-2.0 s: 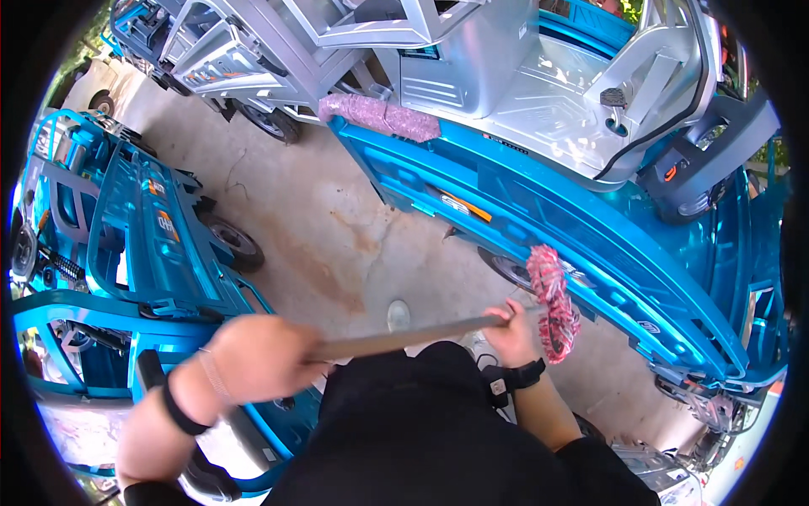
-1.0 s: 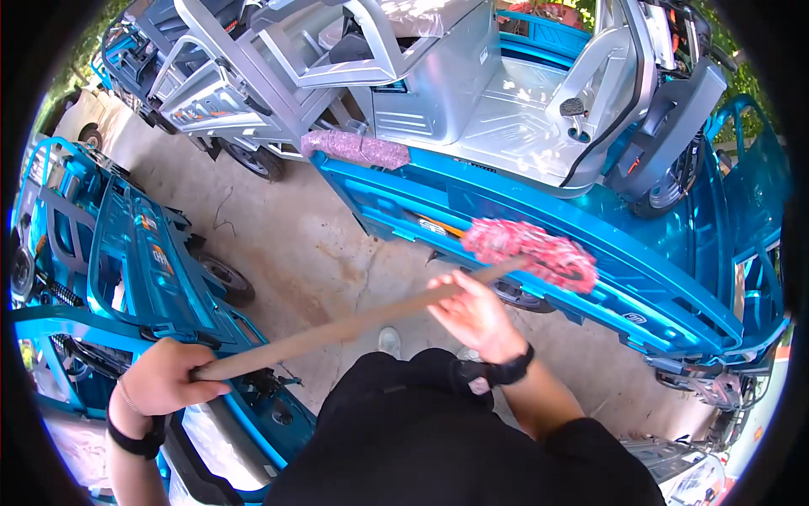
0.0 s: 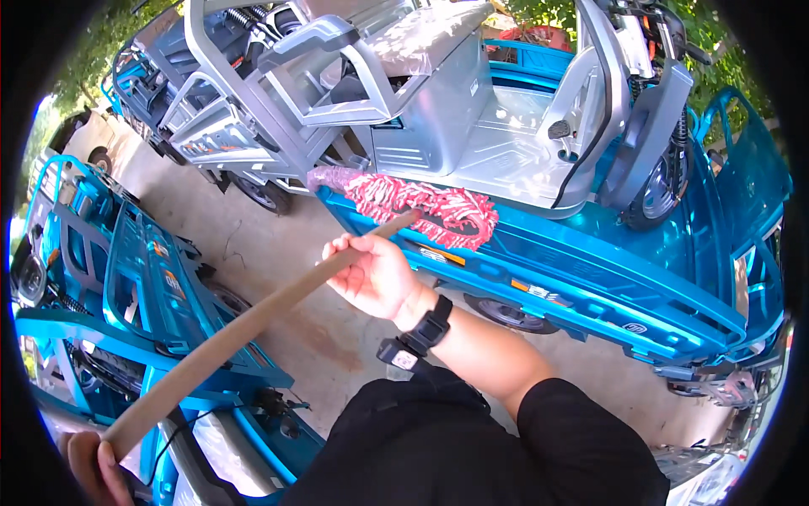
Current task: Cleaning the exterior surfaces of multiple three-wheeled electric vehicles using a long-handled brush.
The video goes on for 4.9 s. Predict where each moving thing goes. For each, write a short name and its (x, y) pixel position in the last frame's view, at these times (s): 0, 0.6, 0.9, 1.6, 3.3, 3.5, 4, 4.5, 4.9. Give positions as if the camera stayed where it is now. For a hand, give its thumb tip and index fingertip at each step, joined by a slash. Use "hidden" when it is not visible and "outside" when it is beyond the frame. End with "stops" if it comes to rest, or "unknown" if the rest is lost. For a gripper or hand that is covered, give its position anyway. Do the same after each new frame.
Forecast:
long-handled red and white mop brush: (360, 247) (612, 334) (618, 349) (409, 273) (334, 288) (319, 246) (336, 264) (372, 292) (410, 310)
left hand: (107, 438)/(92, 426) (469, 350)/(442, 338) (488, 388)/(467, 370) (301, 404)/(289, 393) (269, 416)/(247, 410) (284, 410)/(265, 402) (363, 414)/(354, 416) (363, 444)/(354, 442) (367, 466)/(357, 460)
right hand: (355, 238)/(350, 239) (662, 314)/(658, 313) (658, 324)/(653, 335) (366, 271)/(367, 277) (332, 277)/(343, 282) (307, 257)/(318, 265) (326, 279)/(336, 284) (357, 303)/(369, 307) (391, 323)/(403, 331)

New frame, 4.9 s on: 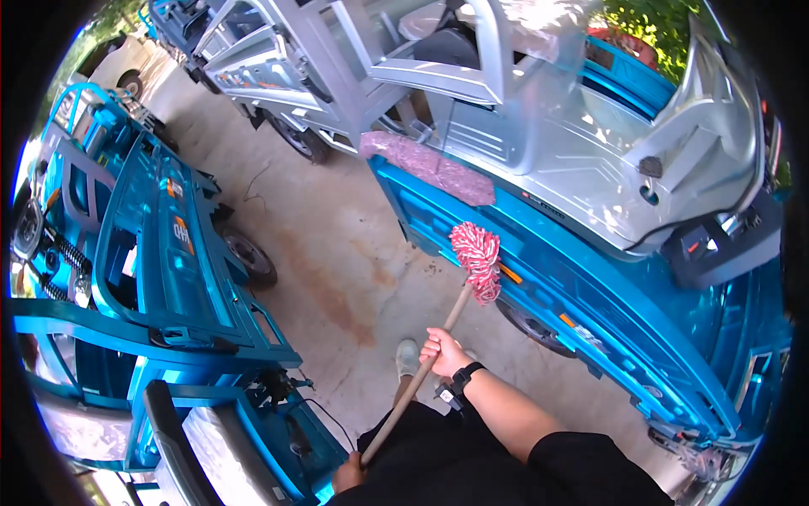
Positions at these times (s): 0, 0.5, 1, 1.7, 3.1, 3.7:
long-handled red and white mop brush: (451, 318) (491, 373) (573, 413) (646, 439) (665, 442) (598, 381)
left hand: (366, 466)/(358, 459) (354, 461)/(348, 454) (440, 432)/(439, 422) (585, 462)/(586, 462) (589, 465)/(588, 463) (499, 458)/(508, 441)
right hand: (429, 328)/(439, 340) (476, 363)/(477, 375) (555, 401)/(553, 403) (649, 426)/(652, 426) (656, 429)/(655, 423) (578, 353)/(568, 345)

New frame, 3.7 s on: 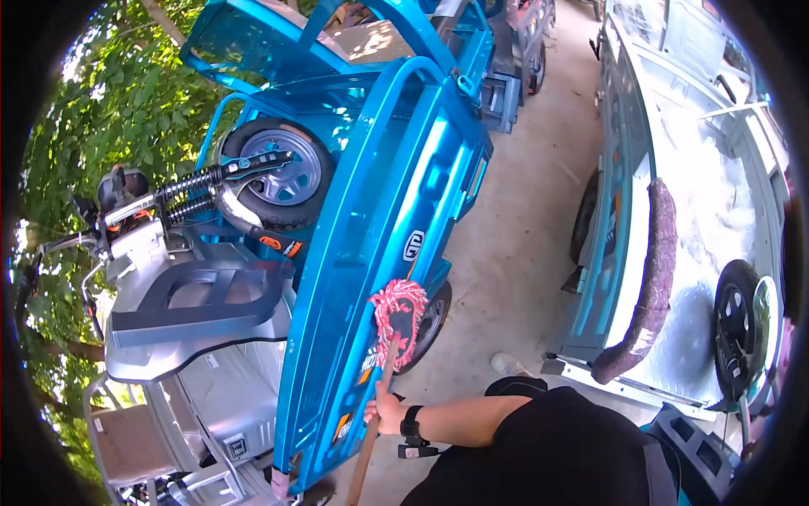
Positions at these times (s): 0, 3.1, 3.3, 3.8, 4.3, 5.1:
long-handled red and white mop brush: (387, 373) (535, 244) (522, 295) (424, 412) (411, 367) (462, 201)
left hand: outside outside (313, 505)/(314, 501) outside outside (401, 359)/(392, 365)
right hand: (377, 382)/(370, 395) (532, 233)/(536, 233) (516, 289)/(529, 291) (447, 351)/(455, 359) (394, 384)/(405, 388) (446, 214)/(451, 219)

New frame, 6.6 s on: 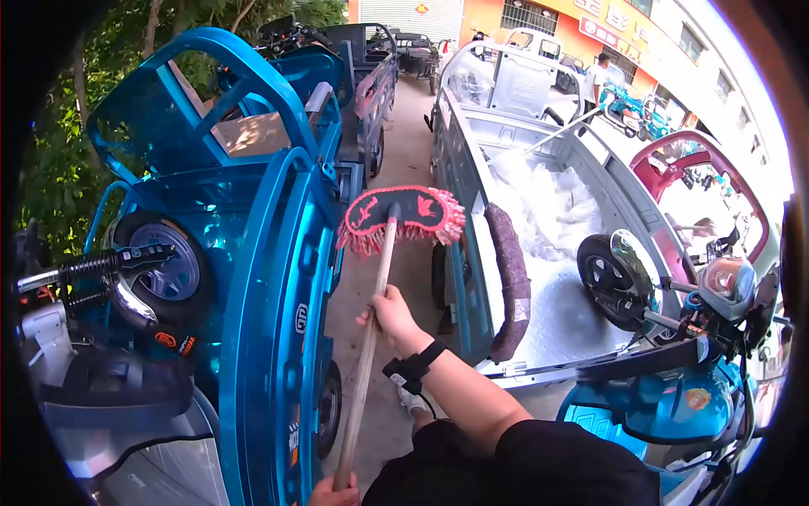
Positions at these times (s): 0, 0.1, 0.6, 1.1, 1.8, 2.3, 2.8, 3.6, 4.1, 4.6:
long-handled red and white mop brush: (382, 278) (405, 261) (488, 255) (395, 336) (434, 392) (434, 351) (443, 243) (442, 317) (444, 255) (442, 305)
left hand: (350, 488)/(352, 481) (352, 485)/(360, 476) (378, 480)/(373, 474) (369, 494)/(360, 496) outside outside (370, 405)/(353, 400) (284, 478)/(266, 455) (366, 404)/(346, 398) (386, 448)/(372, 449)
right hand: (370, 299)/(372, 292) (390, 284)/(392, 271) (463, 276)/(469, 256) (381, 366)/(386, 353) (407, 424)/(408, 423) (411, 355)/(422, 370) (427, 246)/(438, 260) (414, 323)/(426, 334) (435, 255)/(438, 262) (425, 322)/(431, 323)

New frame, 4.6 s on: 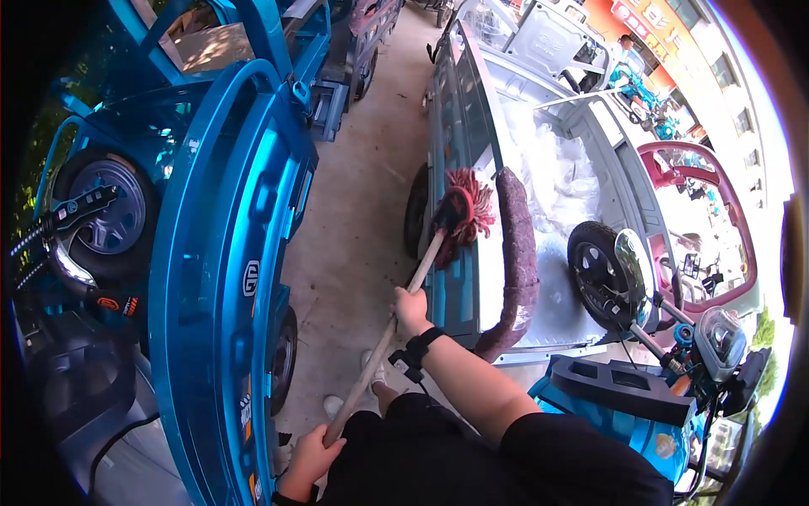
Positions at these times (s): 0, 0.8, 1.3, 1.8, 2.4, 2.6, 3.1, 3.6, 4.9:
long-handled red and white mop brush: (418, 277) (408, 342) (419, 244) (420, 178) (421, 208) (427, 178) (430, 118) (427, 86) (420, 56)
left hand: (345, 442)/(329, 440) (331, 475)/(320, 474) (363, 382)/(351, 384) (393, 273)/(381, 278) (312, 352)/(303, 353) (337, 313)/(331, 312) (367, 228)/(356, 231) (368, 167)/(359, 171) (397, 92)/(390, 96)
right hand: (395, 289)/(402, 291) (387, 358)/(392, 360) (406, 256)/(409, 260) (404, 203)/(406, 206) (353, 259)/(356, 264) (377, 215)/(380, 222) (398, 144)/(401, 151) (398, 110)/(400, 116) (404, 70)/(404, 72)

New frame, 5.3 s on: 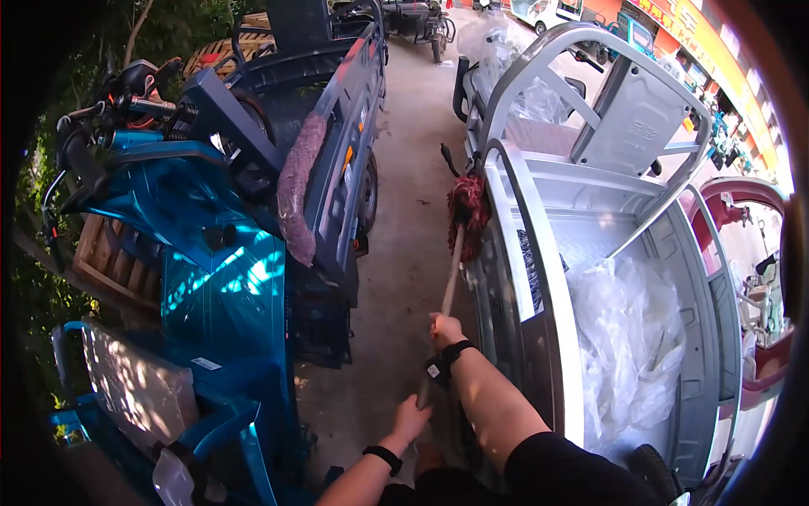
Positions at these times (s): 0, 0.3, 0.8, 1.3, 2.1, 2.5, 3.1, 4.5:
long-handled red and white mop brush: (453, 276) (454, 304) (449, 376) (439, 393) (449, 445) (459, 481) outside outside
left hand: (431, 404)/(424, 403) (424, 432)/(414, 430) (387, 480)/(375, 476) (391, 486)/(390, 481) outside outside outside outside
right hand: (431, 312)/(433, 319) (428, 337)/(429, 344) (416, 388)/(420, 393) (450, 342)/(454, 354) (451, 400)/(456, 411) (453, 449)/(455, 459) (456, 472)/(464, 484) outside

